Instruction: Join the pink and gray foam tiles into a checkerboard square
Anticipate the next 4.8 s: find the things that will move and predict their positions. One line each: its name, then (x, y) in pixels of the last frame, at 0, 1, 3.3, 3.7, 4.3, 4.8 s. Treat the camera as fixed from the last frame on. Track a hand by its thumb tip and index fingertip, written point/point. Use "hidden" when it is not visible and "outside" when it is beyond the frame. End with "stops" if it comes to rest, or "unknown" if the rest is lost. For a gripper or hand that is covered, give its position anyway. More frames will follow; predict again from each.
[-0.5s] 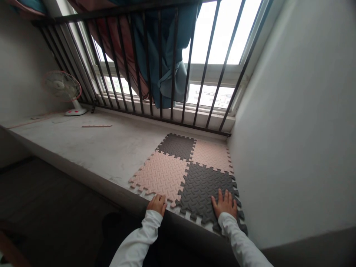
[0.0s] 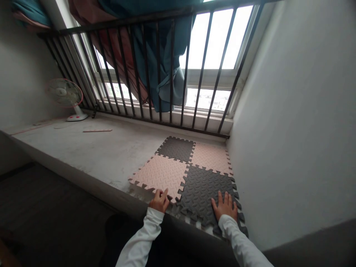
pink foam tile: (161, 176) (112, 162) (142, 178) stops
gray foam tile: (176, 149) (157, 150) hidden hidden hidden hidden
left hand: (164, 197)/(168, 189) (87, 171)/(84, 168) (143, 203)/(145, 196) (147, 204)/(148, 198) stops

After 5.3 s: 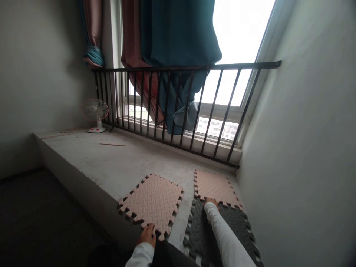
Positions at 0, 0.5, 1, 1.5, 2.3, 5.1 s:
pink foam tile: (153, 202) (153, 201) (143, 201) (142, 201) (144, 208) hidden
pink foam tile: (216, 188) (214, 178) (179, 201) (170, 199) (157, 195) hidden
gray foam tile: (219, 232) (219, 232) (219, 232) (219, 232) (219, 232) (151, 202)
left hand: (152, 235)/(156, 226) (153, 235)/(156, 224) (153, 239)/(153, 224) (153, 243)/(153, 226) (152, 244)/(155, 231) (151, 240)/(147, 220)
right hand: (207, 204)/(205, 198) (202, 180)/(200, 175) (188, 225)/(188, 213) unknown

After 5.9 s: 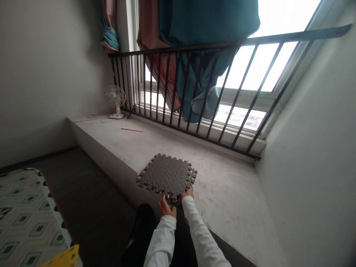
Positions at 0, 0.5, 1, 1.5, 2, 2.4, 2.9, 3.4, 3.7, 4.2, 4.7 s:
pink foam tile: hidden hidden (155, 163) (155, 163) (155, 163) (155, 163) (155, 163) (158, 163) (157, 162) (188, 181) (202, 195)
gray foam tile: (167, 176) (156, 161) (159, 165) (236, 215) (263, 239) (268, 243) (255, 230) (269, 221) stops
left hand: (170, 207)/(165, 194) (172, 207)/(166, 194) (175, 207)/(171, 196) (176, 210)/(175, 200) (176, 213)/(177, 204) (173, 214)/(176, 206) (172, 210)/(175, 203) (164, 185)/(160, 179) (162, 181)/(160, 180) (209, 206)/(209, 199) (232, 242)/(230, 228)
right hand: (181, 193)/(186, 187) (168, 177)/(172, 170) (179, 183)/(175, 178) (272, 251)/(257, 239) (203, 230)/(203, 208) (204, 226)/(203, 211) (236, 230)/(240, 212) (244, 232)/(241, 220) (244, 235)/(242, 221) (244, 236)/(244, 220) (246, 237)/(245, 220)

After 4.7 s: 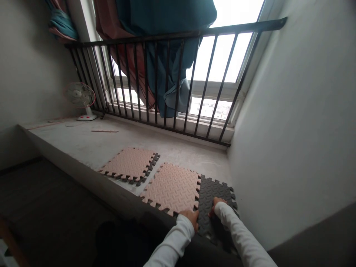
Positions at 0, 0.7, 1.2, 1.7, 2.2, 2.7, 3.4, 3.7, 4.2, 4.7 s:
pink foam tile: (173, 188) (169, 185) (161, 181) stops
left hand: (197, 227)/(197, 213) (190, 213)/(192, 203) (179, 206)/(182, 197) (171, 203)/(176, 198) (172, 205)/(177, 196) (172, 208)/(176, 202) (174, 208)/(176, 205) (174, 209)/(177, 204) (180, 206)/(179, 196) (185, 198)/(182, 192)

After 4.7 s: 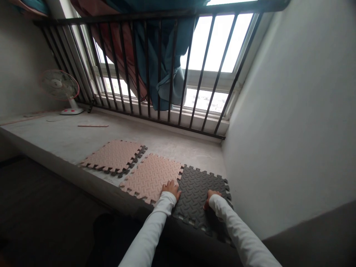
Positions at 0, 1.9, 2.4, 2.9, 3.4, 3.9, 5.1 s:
pink foam tile: (113, 156) (114, 152) (122, 155) (186, 185) (186, 183) (198, 168) (203, 159)
left hand: (180, 192)/(178, 187) (126, 175)/(123, 172) (140, 166)/(141, 165) (203, 219)/(207, 205) (169, 200)/(155, 188) (167, 206)/(156, 188) (167, 205)/(158, 188)
right hand: (205, 210)/(208, 196) (204, 209)/(205, 195) (204, 210)/(205, 193) (212, 203)/(214, 193) (181, 204)/(187, 190) (188, 182)/(196, 174) (194, 168)/(201, 164)

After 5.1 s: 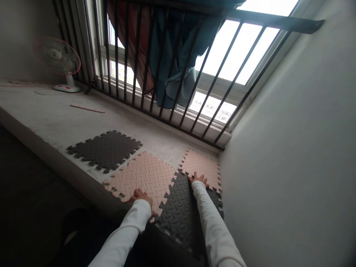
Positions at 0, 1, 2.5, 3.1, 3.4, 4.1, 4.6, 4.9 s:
gray foam tile: (106, 150) (106, 150) (106, 150) (106, 150) (106, 150) (116, 148) (161, 141) (175, 145)
left hand: (154, 214)/(146, 192) (154, 213)/(147, 191) (155, 214)/(145, 191) (155, 214)/(146, 191) (152, 211)/(146, 191) (112, 167)/(111, 162) (165, 152)/(164, 149) (178, 164)/(178, 162)
right hand: (188, 175)/(196, 172) (174, 174)/(176, 166) (188, 180)/(195, 176) (205, 185)/(205, 185) (203, 185)/(207, 184) (202, 185)/(210, 183) stops

